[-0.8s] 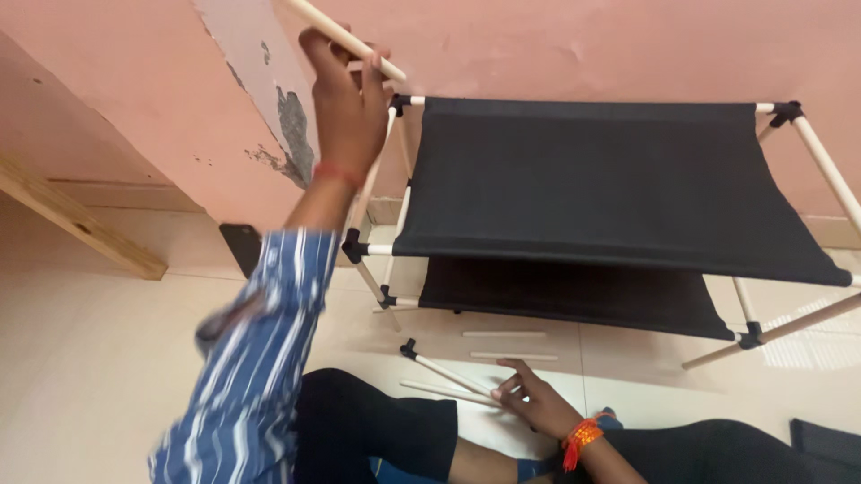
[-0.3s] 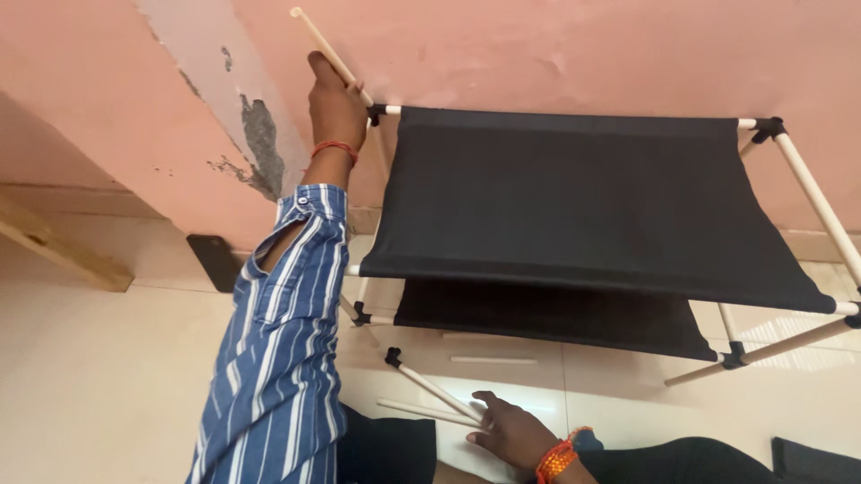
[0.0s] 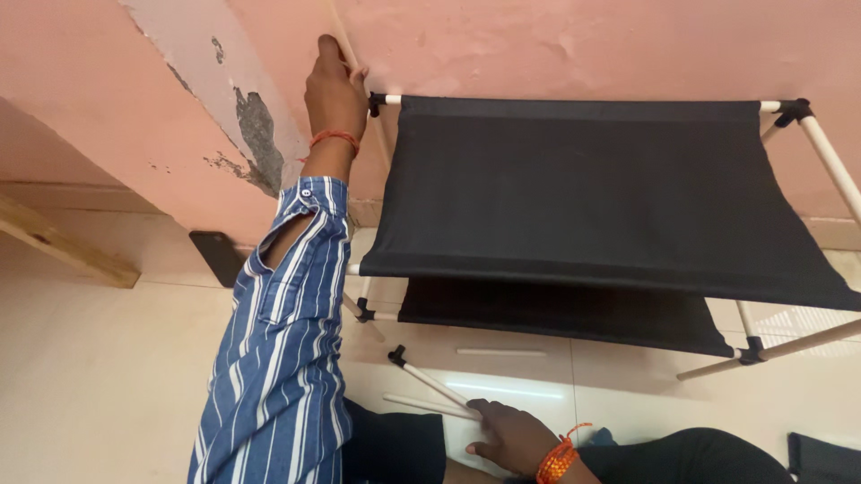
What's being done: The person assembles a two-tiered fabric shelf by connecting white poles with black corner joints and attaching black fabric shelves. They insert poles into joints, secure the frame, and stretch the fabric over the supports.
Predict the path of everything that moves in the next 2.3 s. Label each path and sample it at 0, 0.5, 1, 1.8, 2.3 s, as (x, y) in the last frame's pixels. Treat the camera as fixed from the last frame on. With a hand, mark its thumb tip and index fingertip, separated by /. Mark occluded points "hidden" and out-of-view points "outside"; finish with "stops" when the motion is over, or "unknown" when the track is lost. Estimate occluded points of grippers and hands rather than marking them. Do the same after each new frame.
white pole: (346, 44) (351, 48) (358, 48) (364, 59) (364, 59)
left hand: (361, 66)/(339, 56) (364, 71)/(345, 56) (366, 70)/(347, 58) (351, 138)/(335, 148) (264, 240)/(253, 247)

